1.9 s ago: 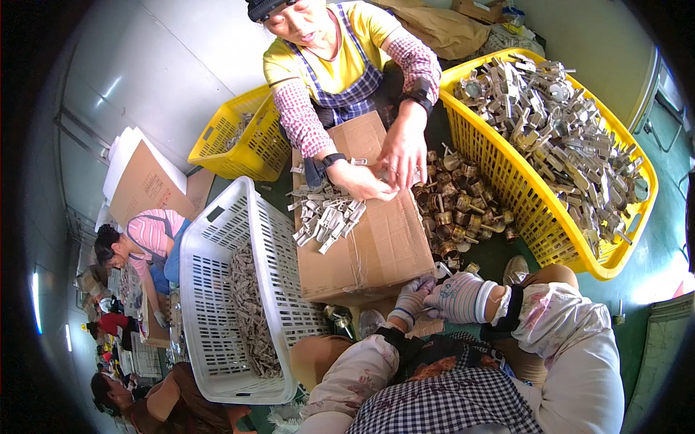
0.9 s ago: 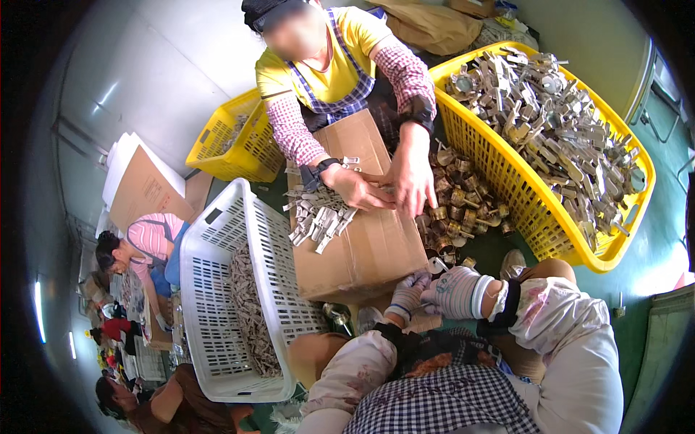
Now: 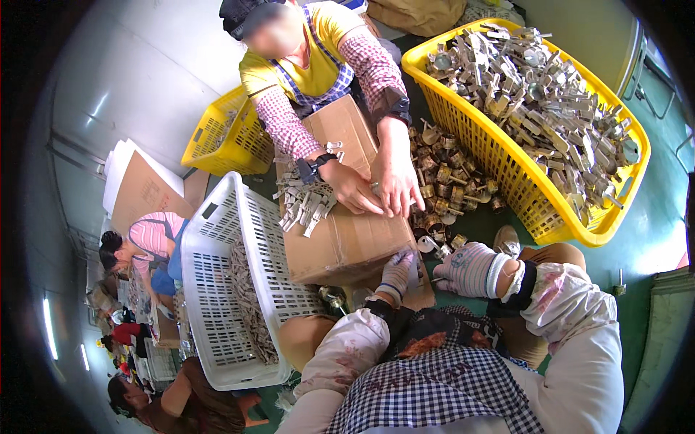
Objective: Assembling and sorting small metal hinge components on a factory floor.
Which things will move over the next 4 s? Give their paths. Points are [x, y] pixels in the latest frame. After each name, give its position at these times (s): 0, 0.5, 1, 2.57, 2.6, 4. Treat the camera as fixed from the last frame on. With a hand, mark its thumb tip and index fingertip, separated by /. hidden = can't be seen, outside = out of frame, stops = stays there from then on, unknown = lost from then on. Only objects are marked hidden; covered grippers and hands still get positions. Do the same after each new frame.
roll of clear tape: [412, 271] [412, 272] [389, 300] [423, 311] [423, 311] [348, 229]
small metal cutting blade: [438, 280] [436, 280] [447, 269] hidden hidden hidden
left hand: [406, 253]/[409, 250] [398, 255]/[400, 254] [352, 289]/[378, 280] [414, 288]/[421, 290] [414, 289]/[421, 289] [332, 210]/[340, 206]
right hand: [437, 284]/[443, 274] [435, 284]/[440, 274] [447, 275]/[443, 264] [422, 272]/[424, 267] [422, 271]/[423, 265] [418, 304]/[421, 300]

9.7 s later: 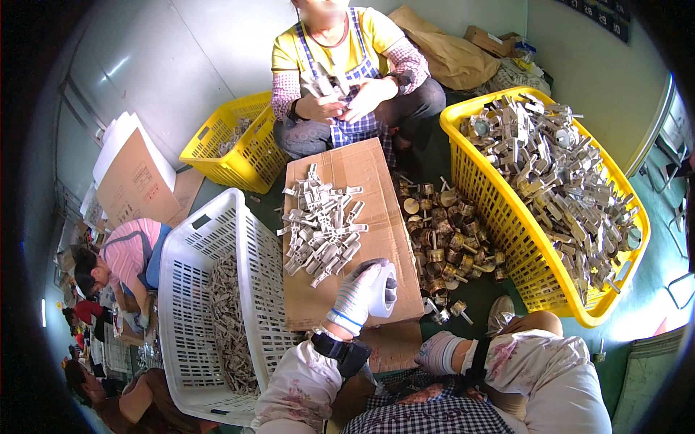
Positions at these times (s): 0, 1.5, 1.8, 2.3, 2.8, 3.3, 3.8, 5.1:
roll of clear tape: [383, 291] [370, 252] [369, 250] [361, 245] [398, 334] [409, 351] [413, 341] [408, 345]
left hand: [371, 267]/[380, 264] [347, 227]/[354, 225] [344, 225]/[358, 225] [337, 218]/[345, 219] [368, 314]/[396, 314] [408, 330]/[414, 332] [415, 339]/[413, 321] [409, 328]/[415, 331]
right hand: [422, 366]/[424, 361] [419, 366]/[421, 362] [422, 364]/[422, 361] [422, 365]/[420, 362] [434, 374]/[433, 369] [445, 382]/[442, 377] stops

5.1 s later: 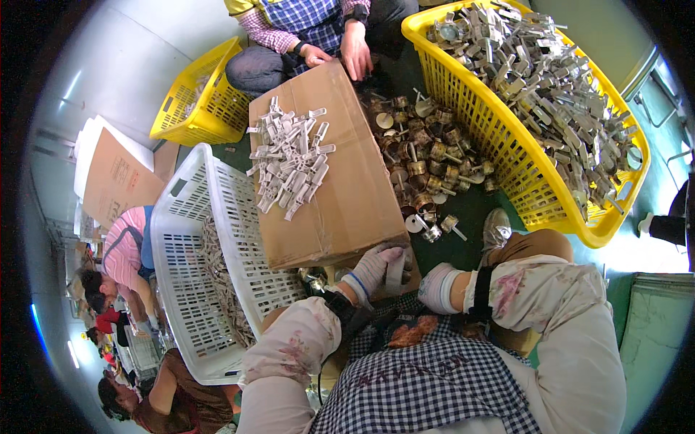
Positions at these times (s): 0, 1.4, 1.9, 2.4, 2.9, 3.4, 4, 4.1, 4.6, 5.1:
right hand: [437, 302]/[435, 300] [397, 296]/[396, 292] [396, 303]/[399, 295] [393, 300]/[394, 293] [395, 301]/[397, 295] stops

